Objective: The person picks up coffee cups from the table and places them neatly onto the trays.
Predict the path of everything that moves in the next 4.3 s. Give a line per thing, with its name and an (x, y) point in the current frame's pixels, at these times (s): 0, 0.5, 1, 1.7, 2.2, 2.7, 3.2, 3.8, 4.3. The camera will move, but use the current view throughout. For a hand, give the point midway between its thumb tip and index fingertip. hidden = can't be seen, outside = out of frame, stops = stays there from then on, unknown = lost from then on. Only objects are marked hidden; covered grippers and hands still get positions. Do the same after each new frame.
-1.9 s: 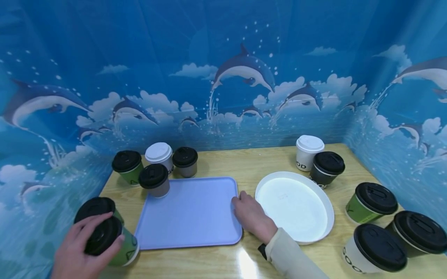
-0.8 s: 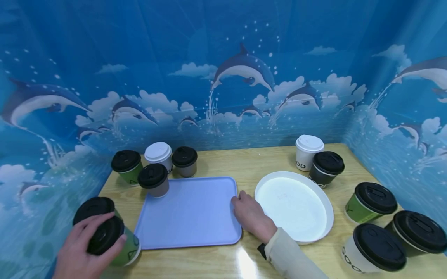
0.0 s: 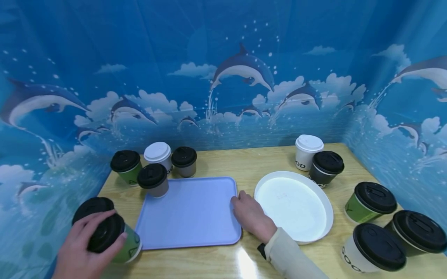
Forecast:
green paper cup with black lid: (116, 239) (121, 237) (124, 236) (128, 233) (130, 228) (138, 225) (141, 223) (143, 222) (146, 221)
left hand: (119, 222) (126, 220) (129, 218) (134, 216) (137, 212) (143, 210) (148, 208) (150, 208) (152, 208)

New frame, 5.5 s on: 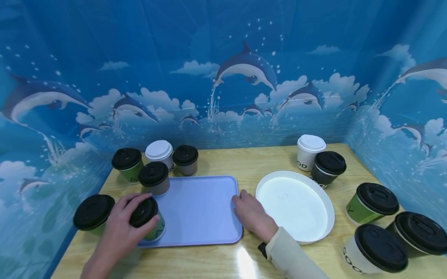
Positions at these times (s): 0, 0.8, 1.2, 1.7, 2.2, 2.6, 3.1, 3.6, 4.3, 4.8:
green paper cup with black lid: (94, 214) (94, 214) (94, 214) (94, 214) (94, 214) (94, 214) (94, 214) (94, 214) (103, 217) (103, 217)
left hand: (155, 206) (157, 211) (155, 209) (113, 198) (91, 202) (100, 204) (105, 204) stops

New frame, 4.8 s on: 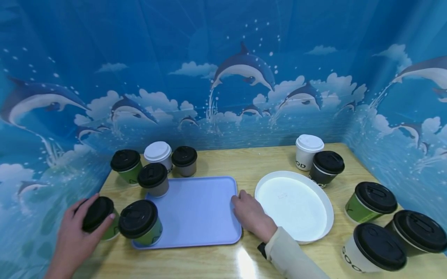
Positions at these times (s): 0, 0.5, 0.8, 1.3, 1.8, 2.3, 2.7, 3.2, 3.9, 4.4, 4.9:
green paper cup with black lid: (101, 217) (100, 218) (100, 221) (94, 219) (88, 221) (85, 223) (86, 223) (89, 222) (73, 222) (76, 223) (103, 218)
left hand: (103, 203) (102, 203) (102, 204) (91, 203) (80, 204) (79, 206) (82, 207) (87, 205) (67, 205) (71, 203) (105, 200)

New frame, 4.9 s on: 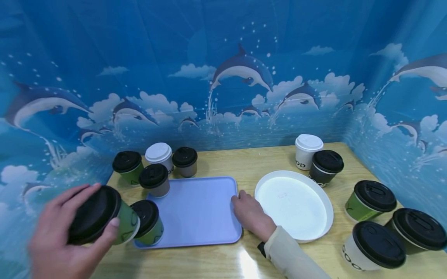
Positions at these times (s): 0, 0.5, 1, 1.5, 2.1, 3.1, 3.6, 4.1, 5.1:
green paper cup with black lid: (104, 216) (136, 212) (175, 207) (196, 193) (196, 182) (187, 178) (184, 181) stops
left hand: (107, 199) (143, 200) (188, 202) (207, 187) (205, 174) (193, 171) (193, 171) (196, 173) (100, 158)

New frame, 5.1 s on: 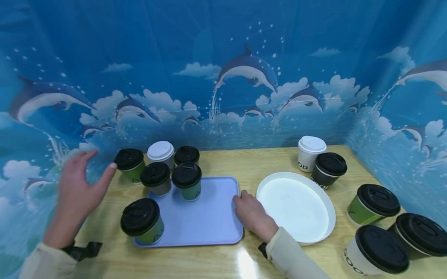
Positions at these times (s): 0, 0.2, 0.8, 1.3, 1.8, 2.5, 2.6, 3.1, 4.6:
green paper cup with black lid: (131, 165) (131, 165) (131, 165) (131, 165) (133, 166) (132, 166) (131, 167) (113, 168) (98, 219)
left hand: (103, 156) (108, 153) (125, 147) (133, 151) (136, 154) (136, 155) (134, 156) (109, 157) (95, 203)

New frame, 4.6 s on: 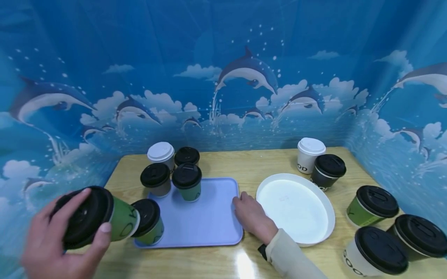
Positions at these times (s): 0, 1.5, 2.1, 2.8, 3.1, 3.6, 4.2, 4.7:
green paper cup with black lid: (100, 218) (181, 222) (186, 220) (187, 215) stops
left hand: (96, 202) (192, 216) (197, 216) (198, 210) (198, 210) (197, 209) (198, 208) (199, 211)

